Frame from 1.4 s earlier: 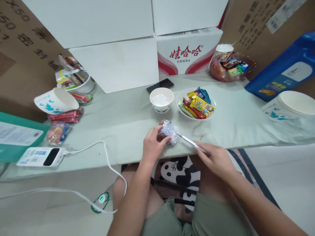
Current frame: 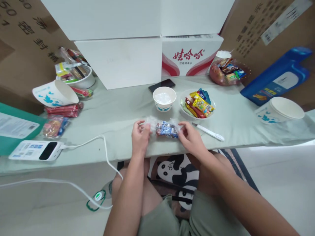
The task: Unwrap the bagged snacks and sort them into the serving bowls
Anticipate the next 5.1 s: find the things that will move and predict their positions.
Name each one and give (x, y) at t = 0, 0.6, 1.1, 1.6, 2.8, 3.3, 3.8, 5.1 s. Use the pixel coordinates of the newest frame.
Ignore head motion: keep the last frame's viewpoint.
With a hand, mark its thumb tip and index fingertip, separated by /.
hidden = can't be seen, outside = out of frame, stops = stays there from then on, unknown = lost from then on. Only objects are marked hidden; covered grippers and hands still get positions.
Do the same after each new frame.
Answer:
clear plastic wrap: (162, 128) (163, 129) (162, 126) (162, 127) (154, 133) (156, 135) (161, 133) (161, 134)
blue snack packet: (168, 129) (169, 131) (172, 128) (172, 129) (167, 131) (189, 141) (210, 115) (213, 113)
brown cookie packet: hidden hidden hidden hidden (167, 126) (188, 127) (201, 111) (191, 107)
right hand: (180, 132)/(177, 127) (189, 131)/(186, 123) (185, 124)/(182, 126) (184, 132)/(183, 134) (159, 138)/(164, 117) (185, 132)/(187, 119) (204, 120)/(198, 102) (194, 117)/(205, 119)

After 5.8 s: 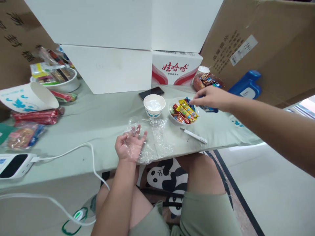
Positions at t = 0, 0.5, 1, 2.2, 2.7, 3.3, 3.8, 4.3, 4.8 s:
clear plastic wrap: (150, 139) (152, 138) (153, 138) (151, 138) (159, 146) (167, 145) (169, 148) (167, 149) (173, 148)
blue snack packet: (207, 107) (192, 100) (198, 108) (178, 102) stops
left hand: (127, 135)/(126, 138) (130, 135)/(129, 137) (130, 134)/(130, 137) (128, 134)/(127, 137) (137, 137)/(140, 143) (141, 134)/(139, 130) (136, 126)/(136, 133) (144, 135)/(143, 141) (147, 144)/(142, 144)
right hand: (186, 107)/(193, 107) (192, 101)/(191, 93) (197, 104)/(196, 99) (170, 92)/(175, 92) (174, 144)/(182, 129) (190, 133)/(187, 136) (196, 135)/(192, 139) (192, 141)/(189, 140) (199, 145)/(202, 146)

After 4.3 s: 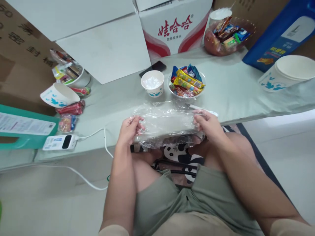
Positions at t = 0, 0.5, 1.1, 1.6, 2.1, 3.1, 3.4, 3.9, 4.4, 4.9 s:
clear plastic wrap: (166, 125) (169, 124) (170, 125) (165, 130) (175, 106) (171, 123) (172, 120) (171, 119) (168, 122) (166, 120)
left hand: (142, 114)/(143, 120) (143, 121)/(138, 121) (145, 110)/(141, 107) (156, 131)/(160, 111) (154, 115)/(157, 109) (150, 110)/(150, 110) (162, 120)/(155, 106) (164, 123)/(165, 120) (157, 120)/(155, 119) (156, 121)/(156, 117)
right hand: (193, 115)/(191, 115) (199, 118)/(204, 120) (203, 126)/(196, 131) (173, 133)/(170, 119) (178, 113)/(183, 113) (182, 116)/(181, 117) (179, 116)/(181, 102) (174, 117)/(175, 116) (179, 118)/(179, 119) (173, 123)/(170, 121)

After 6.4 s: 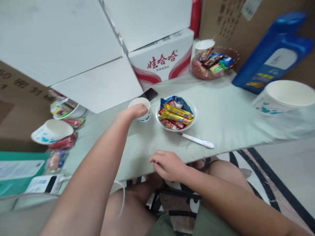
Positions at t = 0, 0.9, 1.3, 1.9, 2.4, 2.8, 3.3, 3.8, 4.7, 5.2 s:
white bowl of colorful snacks: (176, 115) (179, 112) (204, 94) (216, 78) (214, 71) (211, 61) (208, 54) (209, 63) stops
left hand: (147, 113)/(146, 113) (161, 108)/(159, 104) unknown
right hand: (155, 165)/(149, 164) (196, 123)/(195, 113) (212, 110)/(219, 99) (210, 111)/(217, 100) (219, 86)/(224, 80) (210, 78)/(211, 70) (209, 80)/(211, 66) (206, 124)/(203, 116) (145, 123)/(144, 116) (147, 138)/(146, 130)

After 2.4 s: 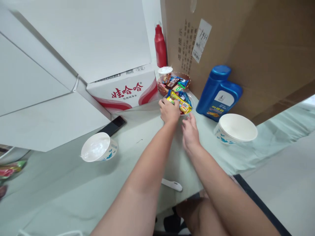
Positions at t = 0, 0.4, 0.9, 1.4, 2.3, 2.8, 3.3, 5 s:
white bowl of colorful snacks: (179, 103) (177, 93) (173, 87) (177, 93) stops
left hand: (174, 101)/(169, 100) (173, 93)/(168, 94) (167, 93)/(161, 90) (124, 164)/(128, 159) outside/(62, 219) outside outside outside
right hand: (183, 121)/(188, 112) (177, 110)/(178, 102) (176, 111)/(177, 98) (177, 161)/(174, 148) (105, 168)/(105, 158) (98, 198)/(97, 187) outside (11, 198)/(20, 190)

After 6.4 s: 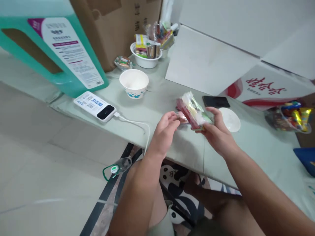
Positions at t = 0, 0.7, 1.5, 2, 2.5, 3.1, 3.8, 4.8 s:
white utility knife: (251, 176) (251, 176) (241, 163) (254, 157) (232, 152) (242, 149) (233, 153) (261, 164)
wrapped green, yellow and red snack sticks: (193, 111) (220, 142) (216, 139) (216, 150) (218, 150) (226, 150) (220, 149) (223, 158)
left hand: (179, 118)/(177, 114) (218, 165)/(213, 171) (224, 145)/(220, 135) (211, 143)/(211, 146) (213, 145)/(213, 137) (224, 152)/(227, 149) (222, 148)/(220, 145) (208, 134)/(205, 135)
right hand: (202, 123)/(202, 113) (240, 157)/(233, 150) (246, 167)/(248, 161) (248, 163)/(249, 163) (228, 157)/(233, 160) (234, 151)/(236, 154) (237, 162)/(236, 160) (245, 163)/(239, 152)

